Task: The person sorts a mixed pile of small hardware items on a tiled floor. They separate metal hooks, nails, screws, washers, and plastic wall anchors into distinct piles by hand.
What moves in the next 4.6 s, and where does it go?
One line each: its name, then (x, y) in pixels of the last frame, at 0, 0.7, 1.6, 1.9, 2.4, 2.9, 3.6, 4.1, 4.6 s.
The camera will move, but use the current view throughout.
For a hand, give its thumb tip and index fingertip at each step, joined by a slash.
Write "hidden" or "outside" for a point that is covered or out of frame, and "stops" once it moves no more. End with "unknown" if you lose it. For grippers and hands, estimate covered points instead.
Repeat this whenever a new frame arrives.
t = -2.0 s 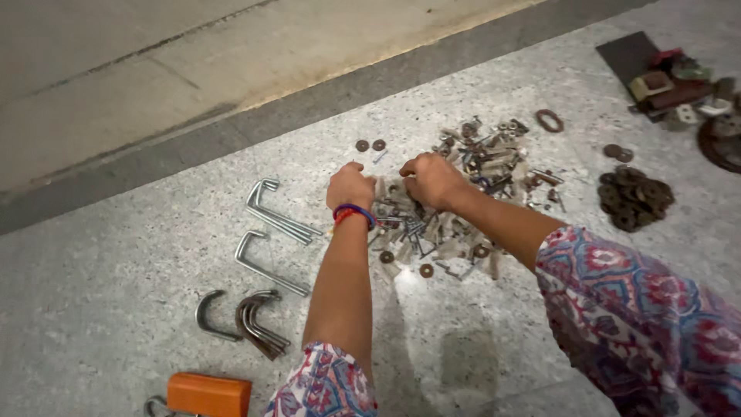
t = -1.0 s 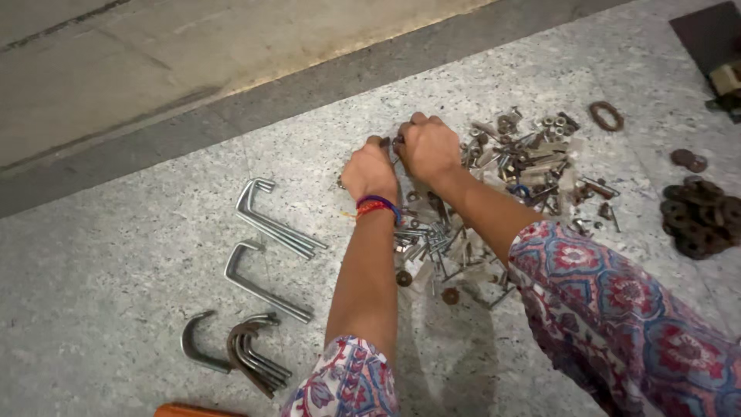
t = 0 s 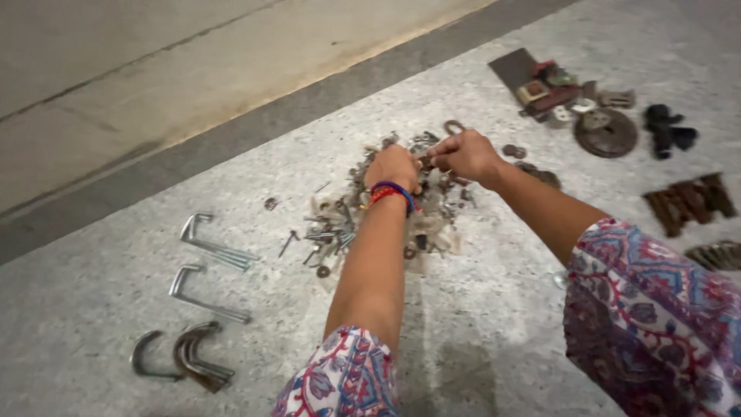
mixed pile of screws, nails and wall anchors: (382, 208) (382, 208) (382, 208) (382, 208) (402, 199) (397, 202) (399, 200) (399, 196) (391, 207)
small dark rusty washer: (426, 161) (569, 171) (541, 173) hidden hidden hidden hidden hidden hidden
left hand: (418, 167)/(410, 172) (524, 172)/(518, 175) (517, 170)/(518, 176) (452, 176)/(454, 179) (352, 203)/(352, 203) (358, 202)/(360, 206) (371, 204)/(378, 202) (319, 191)/(303, 180) (283, 207)/(266, 197)
right hand: (436, 162)/(434, 157) (577, 175)/(585, 171) (544, 167)/(553, 166) (482, 170)/(485, 164) (372, 230)/(369, 200) (382, 203)/(391, 177) (395, 198)/(401, 167) (377, 189)/(377, 171) (342, 167)/(343, 165)

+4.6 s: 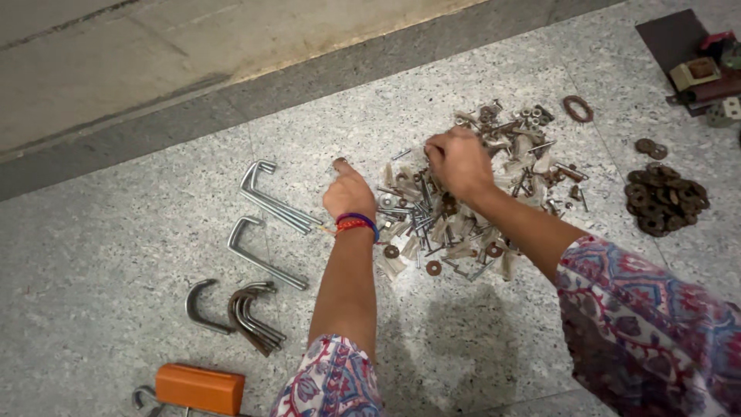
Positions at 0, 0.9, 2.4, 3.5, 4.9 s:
mixed pile of screws, nails and wall anchors: (480, 191) (480, 191) (480, 191) (499, 194) (466, 164)
tarnished metal washer: (340, 163) hidden hidden (688, 206) (688, 206)
left hand: (349, 180)/(332, 165) (410, 166)/(408, 172) (696, 215)/(688, 212) (501, 197)/(485, 185) (534, 274)/(525, 229)
right hand: (431, 148)/(431, 145) (487, 161)/(490, 155) (731, 224)/(737, 221) (496, 261)/(520, 209) (512, 297)/(540, 231)

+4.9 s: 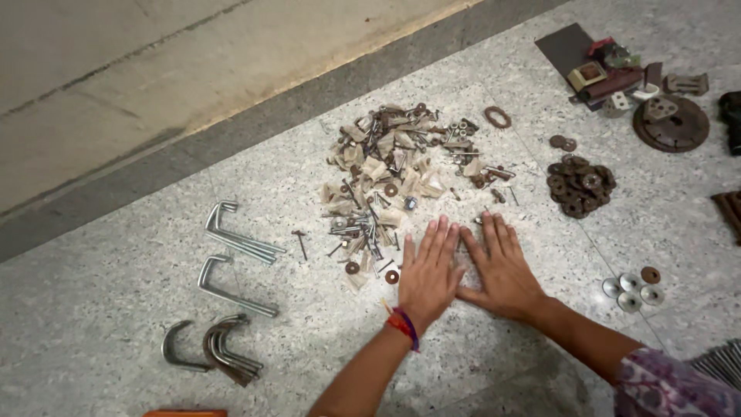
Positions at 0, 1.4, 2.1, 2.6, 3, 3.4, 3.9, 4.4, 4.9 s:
mixed pile of screws, nails and wall anchors: (391, 174) (389, 156) (401, 166) stops
rusty brown washer: (391, 189) hidden (477, 203) (611, 254) (639, 280) (642, 278) stops
left hand: (466, 264)/(453, 224) (371, 200)/(347, 173) (473, 205)/(462, 184) (616, 272)/(605, 253) (629, 277)/(616, 256) (607, 247)/(598, 223) (434, 228)/(423, 206) (353, 225)/(340, 216) (337, 224)/(339, 230)
right hand: (450, 289)/(465, 224) (385, 180)/(379, 167) (486, 207)/(482, 201) (623, 257)/(624, 248) (652, 281)/(645, 274) (662, 251)/(649, 238) (458, 253)/(449, 241) (383, 246)/(380, 223) (402, 242)/(399, 234)

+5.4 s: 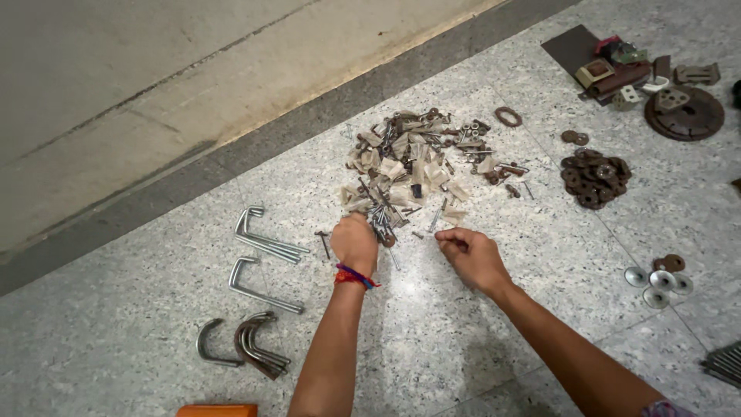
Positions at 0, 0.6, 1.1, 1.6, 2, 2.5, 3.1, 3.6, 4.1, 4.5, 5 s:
shiny silver washer: hidden (513, 230) (677, 263) (675, 269) stops
rusty brown washer: (388, 240) (388, 240) (388, 240) (388, 240) (388, 240) (388, 240) (391, 236) (387, 242) (397, 242) (429, 238) (474, 233)
left hand: (357, 219)/(359, 227) (507, 227)/(507, 225) (677, 271)/(688, 252) (641, 255)/(651, 239) (471, 217)/(466, 205) (392, 246)/(384, 223) (383, 242)/(375, 224) (382, 241)/(375, 225) (389, 230)/(385, 220) (400, 227)/(397, 217) (447, 221)/(448, 210)
right hand: (442, 245)/(439, 238) (526, 240)/(515, 235) (678, 270)/(678, 264) (667, 254)/(676, 241) (498, 238)/(494, 228) (414, 240)/(409, 220) (407, 246)/(397, 232) (391, 248)/(397, 236) (399, 250)/(407, 244) (402, 256)/(408, 235) (478, 233)/(478, 233)

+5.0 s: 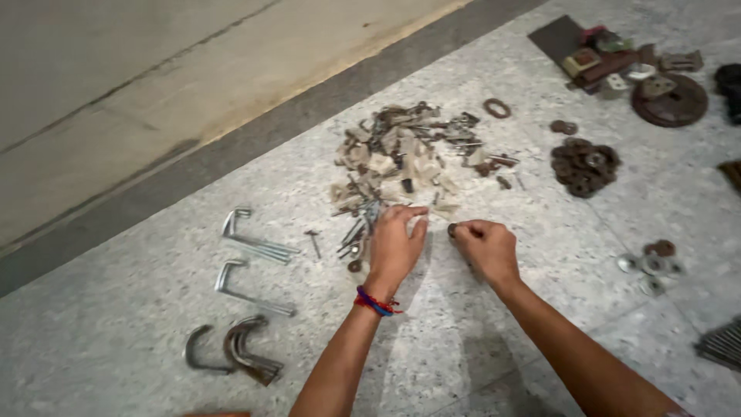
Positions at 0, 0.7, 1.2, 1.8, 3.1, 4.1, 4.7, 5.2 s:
mixed pile of screws, nails and wall anchors: (396, 162) (396, 162) (396, 162) (403, 163) (386, 150) (395, 168) stops
rusty brown washer: (453, 231) (652, 247) (650, 255) (648, 264) stops
dark rusty washer: hidden hidden hidden hidden hidden (372, 188) (486, 189) (613, 175)
small brown washer: hidden hidden hidden hidden hidden hidden (478, 194) (551, 207)
left hand: (424, 220)/(425, 209) (638, 265)/(637, 249) (587, 241)/(586, 224) (392, 213)/(377, 185) (368, 199)/(353, 182) (373, 196)/(362, 184) (477, 196)/(471, 190) (548, 210)/(539, 205)
right hand: (457, 230)/(457, 230) (669, 255)/(670, 258) (653, 245)/(654, 243) (398, 215)/(389, 184) (358, 172)/(349, 161) (374, 189)/(374, 185) (501, 188)/(493, 190) (620, 175)/(617, 180)

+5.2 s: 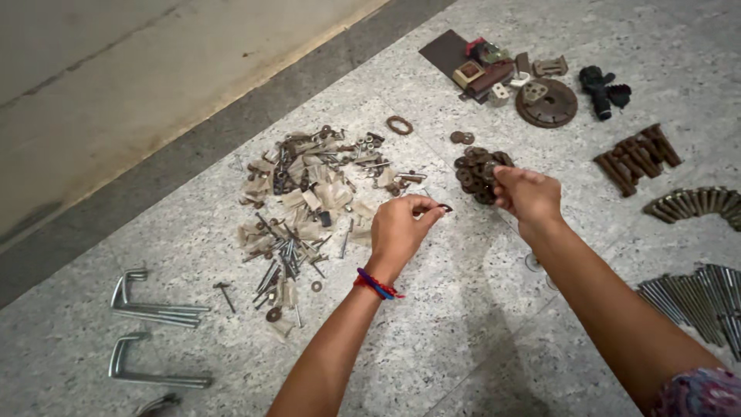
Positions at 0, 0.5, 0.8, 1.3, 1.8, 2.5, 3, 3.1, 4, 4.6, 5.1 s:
small brown washer: (445, 207) (478, 193) (518, 194) (557, 228) hidden hidden hidden hidden hidden hidden hidden
left hand: (442, 210)/(435, 207) (480, 197)/(471, 195) (524, 196)/(513, 195) (550, 215)/(544, 213) (492, 212)/(490, 210) (311, 247)/(302, 231) (287, 233)/(262, 220) (287, 231)/(264, 218) (340, 235)/(326, 216) (377, 239)/(367, 213) (375, 228)/(368, 204)
right hand: (499, 171)/(498, 175) (518, 167)/(517, 162) (529, 200)/(522, 195) (563, 232)/(566, 229) (508, 227)/(504, 215) (344, 247)/(335, 230) (324, 236)/(318, 218) (324, 239)/(317, 221) (400, 220)/(379, 216) (419, 179)/(418, 163) (406, 183)/(409, 174)

